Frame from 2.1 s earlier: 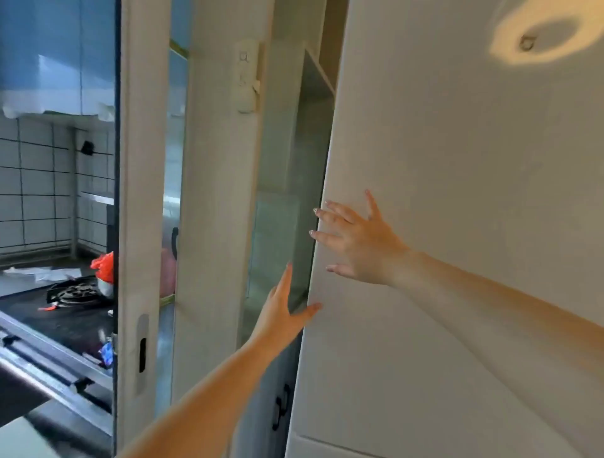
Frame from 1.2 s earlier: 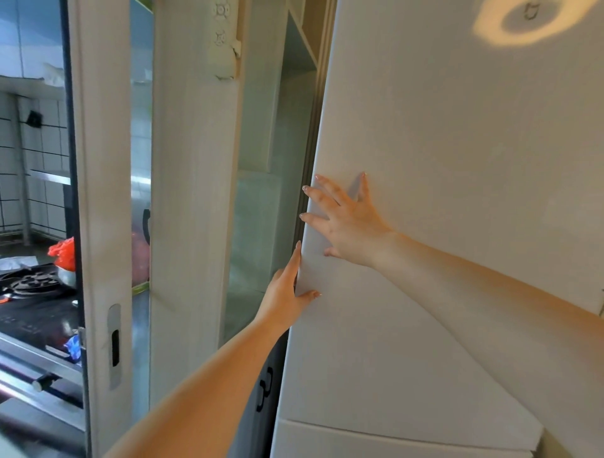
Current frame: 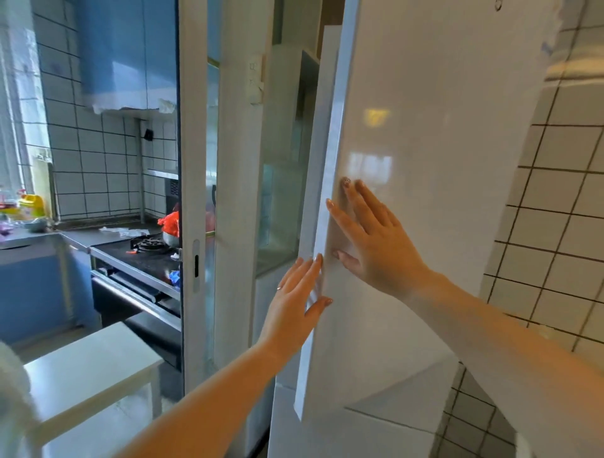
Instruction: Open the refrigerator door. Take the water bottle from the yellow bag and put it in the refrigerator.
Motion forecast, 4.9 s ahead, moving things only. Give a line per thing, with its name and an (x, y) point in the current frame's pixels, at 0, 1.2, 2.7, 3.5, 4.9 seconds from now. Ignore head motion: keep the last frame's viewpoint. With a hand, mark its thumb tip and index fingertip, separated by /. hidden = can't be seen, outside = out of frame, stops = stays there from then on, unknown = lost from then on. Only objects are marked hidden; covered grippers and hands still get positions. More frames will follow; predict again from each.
white refrigerator door: (420, 170) outside outside outside hidden
left hand: (333, 298)/(321, 253) outside/(543, 409) outside unknown
right hand: (335, 250)/(333, 197) outside outside unknown

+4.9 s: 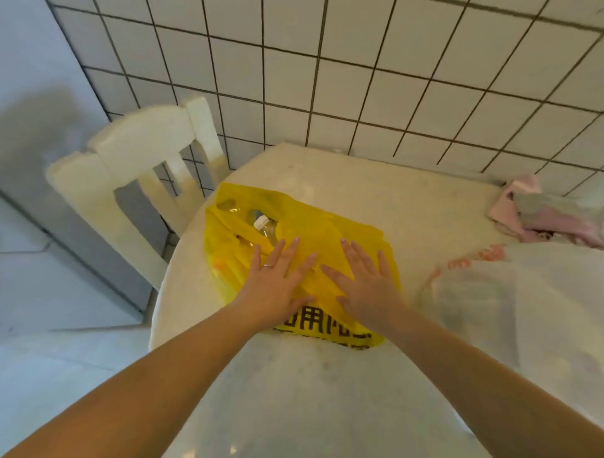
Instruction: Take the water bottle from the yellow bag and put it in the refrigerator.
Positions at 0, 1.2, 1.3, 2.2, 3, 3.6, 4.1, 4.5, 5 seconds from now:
yellow plastic bag: (300, 264) (320, 259) (320, 258) (313, 262) (298, 274) (294, 271) (294, 269) (289, 268) (298, 268)
left hand: (314, 294)/(308, 255) (376, 244)/(365, 209) (357, 246)/(345, 216) (294, 316)/(290, 314) (261, 348)/(266, 327) (244, 281)/(237, 248) (229, 270)/(208, 241) (216, 275)/(212, 248) (225, 255)/(222, 230)
right hand: (345, 318)/(332, 273) (382, 230)/(377, 218) (373, 232)/(364, 221) (307, 313)/(305, 308) (310, 347)/(298, 334) (364, 285)/(362, 250) (362, 278)/(378, 273) (362, 270)/(363, 253) (371, 258)/(368, 236)

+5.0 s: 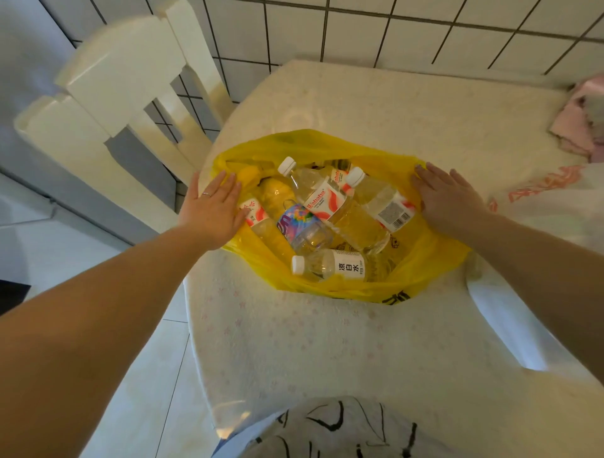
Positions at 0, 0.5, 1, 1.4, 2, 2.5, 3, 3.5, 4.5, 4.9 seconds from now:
red-label water bottle with white cap: (328, 204) (328, 204) (330, 203) (342, 204) (352, 183) hidden hidden hidden hidden hidden
red-label water bottle with white cap: (390, 208) (390, 208) (376, 201) (381, 194) (397, 166) outside hidden hidden hidden hidden
left hand: (249, 209)/(241, 179) (292, 189)/(276, 146) (317, 180)/(295, 167) (343, 188)/(304, 163) (358, 181)/(315, 109) unknown
right hand: (418, 198)/(413, 171) (377, 174)/(374, 144) (368, 218)/(367, 168) (372, 211)/(380, 160) (384, 172)/(406, 95) outside unknown

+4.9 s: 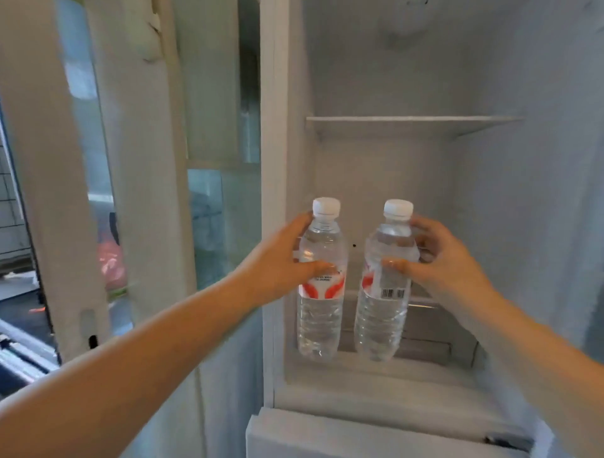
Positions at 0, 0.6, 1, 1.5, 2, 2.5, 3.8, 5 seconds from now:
red-label water bottle with white cap: (322, 281) (359, 232) (359, 234) (361, 234) (352, 227) (338, 221) (332, 218) (332, 218)
red-label water bottle with white cap: (386, 282) (387, 235) (383, 237) (386, 236) (373, 229) (358, 222) (350, 218) (350, 218)
left hand: (334, 265)/(331, 217) (367, 222)/(358, 192) (370, 219)/(363, 197) (370, 253)/(357, 212) (365, 239)/(343, 211) (342, 237)/(330, 212) (359, 242)/(344, 209) outside
right hand: (383, 263)/(399, 223) (381, 219)/(389, 194) (380, 220)/(387, 200) (374, 251)/(386, 214) (361, 244)/(375, 214) (347, 237)/(361, 212) (371, 241)/(376, 212) outside

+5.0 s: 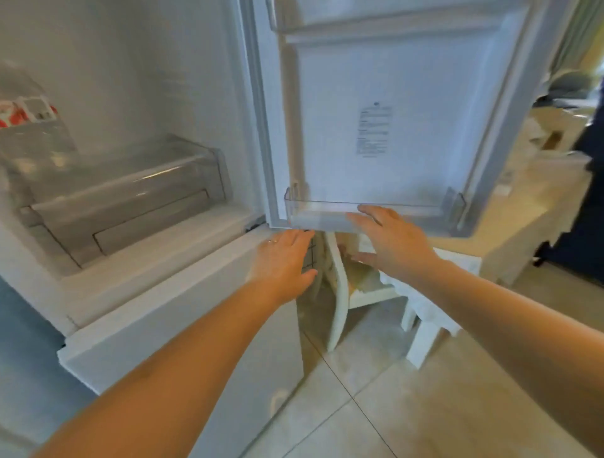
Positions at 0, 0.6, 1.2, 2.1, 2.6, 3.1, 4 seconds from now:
yellow plastic bag: hidden (436, 190) (436, 190) (436, 190) (436, 190) (420, 202) (418, 207)
left hand: (319, 265)/(313, 224) (573, 340)/(562, 294) (571, 272)/(558, 244) (486, 201)/(467, 189) (442, 191)/(424, 184) (410, 198)/(397, 193) (392, 194)/(377, 190)
right hand: (351, 252)/(348, 208) outside outside/(602, 246) (499, 195)/(480, 181) (454, 183)/(436, 172) (420, 193)/(404, 187) (396, 188)/(383, 184)

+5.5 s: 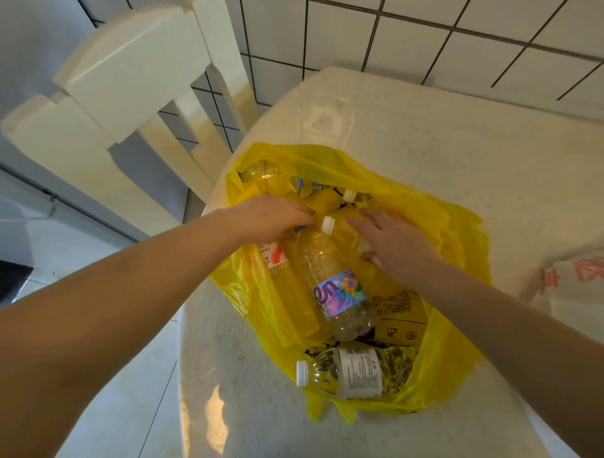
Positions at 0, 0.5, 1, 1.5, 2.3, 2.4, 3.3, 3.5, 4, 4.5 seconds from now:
red-label water bottle with white cap: (370, 250) (366, 243) (386, 226) (418, 246) (448, 443) outside hidden hidden hidden hidden
water bottle with purple cap and colorful label: (335, 286) (328, 288) (319, 278) (335, 282) outside hidden hidden hidden hidden hidden
left hand: (295, 233)/(318, 219) (281, 236)/(298, 226) (314, 258)/(338, 233) (351, 289)/(348, 239) outside/(63, 452) unknown
right hand: (361, 254)/(348, 211) (359, 254)/(350, 206) (374, 251)/(395, 185) (400, 263)/(444, 206) (428, 441)/(538, 318) unknown

